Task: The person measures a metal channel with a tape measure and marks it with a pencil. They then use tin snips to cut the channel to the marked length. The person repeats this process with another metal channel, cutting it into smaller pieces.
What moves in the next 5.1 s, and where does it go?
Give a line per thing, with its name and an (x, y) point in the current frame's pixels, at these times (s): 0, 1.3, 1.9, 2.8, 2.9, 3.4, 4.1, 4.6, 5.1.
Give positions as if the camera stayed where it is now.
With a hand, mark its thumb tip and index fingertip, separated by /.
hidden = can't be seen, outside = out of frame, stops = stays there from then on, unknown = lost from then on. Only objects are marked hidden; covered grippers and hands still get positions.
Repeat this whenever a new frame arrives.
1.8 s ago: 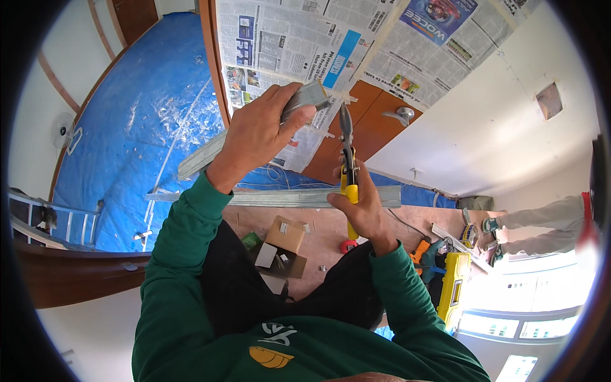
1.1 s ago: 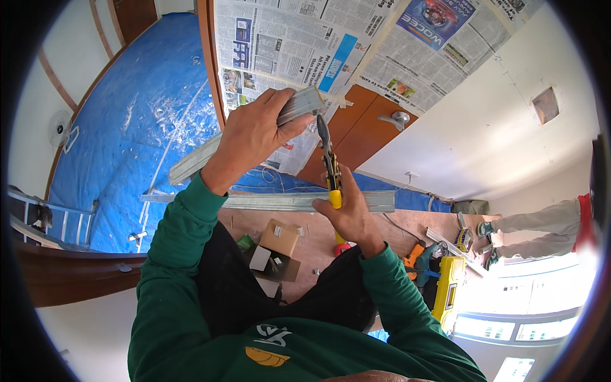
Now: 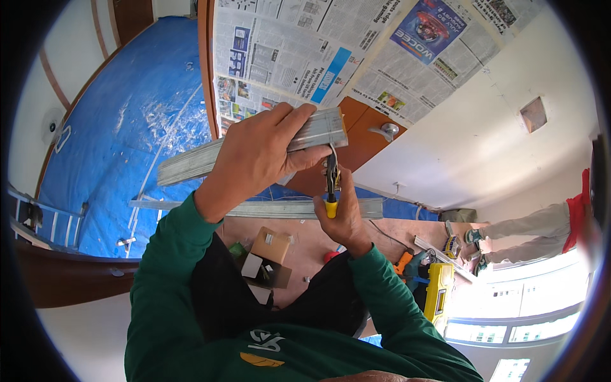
short silver metal channel: (250, 148) (234, 153) (246, 154) (227, 155) (228, 156) (254, 116) (248, 74) (268, 85) (274, 90)
yellow-handled tin snips: (331, 184) (319, 179) (329, 186) (312, 183) (311, 182) (329, 171) (292, 219) stops
left hand: (324, 158)/(306, 109) (315, 151)/(295, 106) (328, 176)/(319, 113) (300, 158)/(283, 128) (297, 162)/(285, 129) (260, 137)/(279, 141) (220, 38)/(262, 46) (241, 42)/(283, 59) (253, 47)/(293, 60)
right hand: (319, 201)/(330, 165) (302, 201)/(316, 162) (315, 186)/(334, 149) (305, 208)/(314, 186) (302, 211)/(311, 190) (310, 196)/(322, 182) (294, 255)/(288, 224) (289, 252)/(283, 219) (287, 247)/(285, 222)

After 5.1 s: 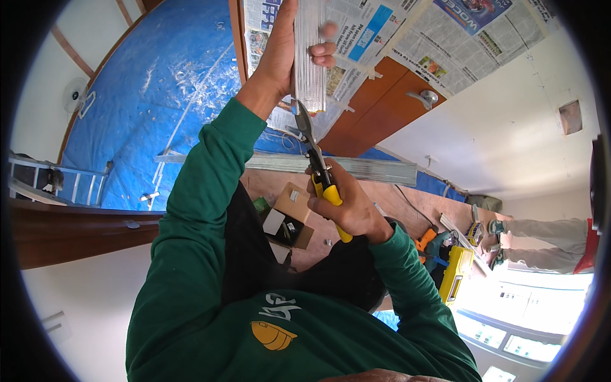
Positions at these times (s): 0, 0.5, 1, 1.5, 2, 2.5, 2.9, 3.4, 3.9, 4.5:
short silver metal channel: (309, 36) (392, 72) (288, 52) (333, 79) (340, 81) (342, 86) (346, 88) (305, 73) (260, 31) (264, 30)
yellow-handled tin snips: (321, 172) (313, 164) (336, 168) (328, 172) (327, 171) (326, 173) (324, 177) (316, 176) (327, 153) (330, 152)
left hand: outside/(330, 7) (368, 87)/(366, 47) (299, 24)/(313, 32) (343, 50)/(360, 70) (349, 54)/(367, 73) (351, 62)/(367, 81) (358, 65)/(371, 85) (328, 55)/(327, 40) (265, 4)/(255, 5) (270, 5)/(256, 4)
right hand: (312, 204)/(313, 177) (325, 190)/(333, 171) (336, 200)/(337, 161) (331, 210)/(326, 161) (330, 208)/(325, 161) (329, 208)/(325, 165) (327, 210)/(321, 176) (317, 210)/(321, 179) (310, 186)/(324, 159) (312, 184)/(327, 161)

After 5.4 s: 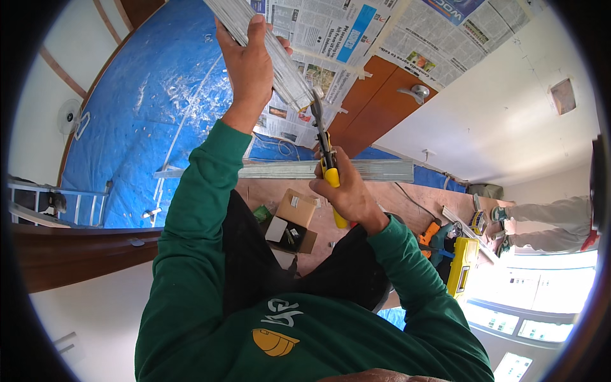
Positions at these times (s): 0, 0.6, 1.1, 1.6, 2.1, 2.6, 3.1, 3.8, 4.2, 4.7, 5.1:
short silver metal channel: (260, 43) (267, 60) (313, 54) (337, 82) (397, 168) (370, 198) (360, 197) (352, 199) (353, 199) (337, 198) (332, 186)
yellow-handled tin snips: (327, 155) (315, 174) (334, 118) (410, 183) (415, 266) (388, 273) (388, 273) (388, 273) (388, 273) (388, 273) hidden
teal power drill: hidden hidden (444, 241) (444, 241) (444, 241) (444, 241) (444, 241) (444, 241) (431, 240) (442, 243) (399, 239)
black riveter with blue handles: hidden hidden (418, 252) (418, 252) (418, 252) (418, 252) (420, 241) (423, 207) stops
left hand: (263, 18)/(248, 16) (273, 27)/(267, 20) (332, 56)/(313, 41) (357, 65)/(345, 36) (388, 209)/(386, 162) (362, 213)/(367, 190) (357, 208)/(357, 188) (351, 210)/(347, 190) (351, 211)/(347, 192) (331, 205)/(338, 185) (328, 191)/(336, 179)
right hand: (313, 184)/(324, 167) (310, 197)/(315, 185) (322, 151)/(345, 135) (393, 199)/(402, 179) (397, 277)/(415, 269) (416, 256)/(432, 247) (420, 256)/(417, 261) (407, 222)/(409, 224) (428, 225)/(432, 224) (455, 227)/(451, 230) (425, 250)/(420, 248)

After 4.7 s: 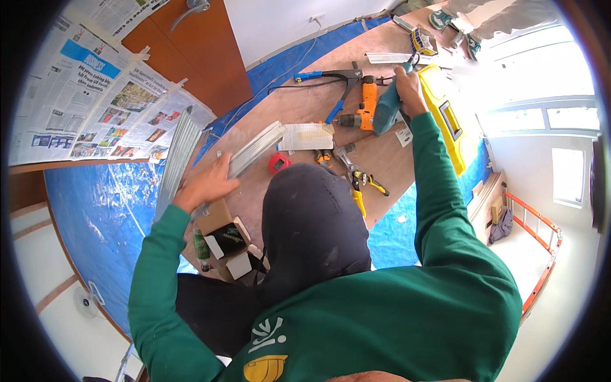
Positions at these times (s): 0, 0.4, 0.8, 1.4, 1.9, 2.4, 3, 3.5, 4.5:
short silver metal channel: (234, 166) (232, 152) (231, 149) (230, 148) (223, 158) (227, 159) stops
teal power drill: (390, 103) (338, 136) (313, 165) (313, 171) (312, 158) (289, 119) (272, 130) (261, 134) (255, 132)
left hand: (233, 181)/(226, 153) (232, 160)/(230, 142) (229, 157)/(233, 136) (239, 156)/(230, 131) (240, 164)/(234, 136) (242, 166)/(238, 138) stops
right hand: (393, 70)/(392, 76) (382, 118)/(375, 120) (363, 167)/(372, 152) (363, 178)/(347, 167) (365, 174)/(356, 156) (327, 121)/(331, 127) (309, 127)/(320, 134) (300, 133)/(291, 107) (293, 128)/(288, 113)

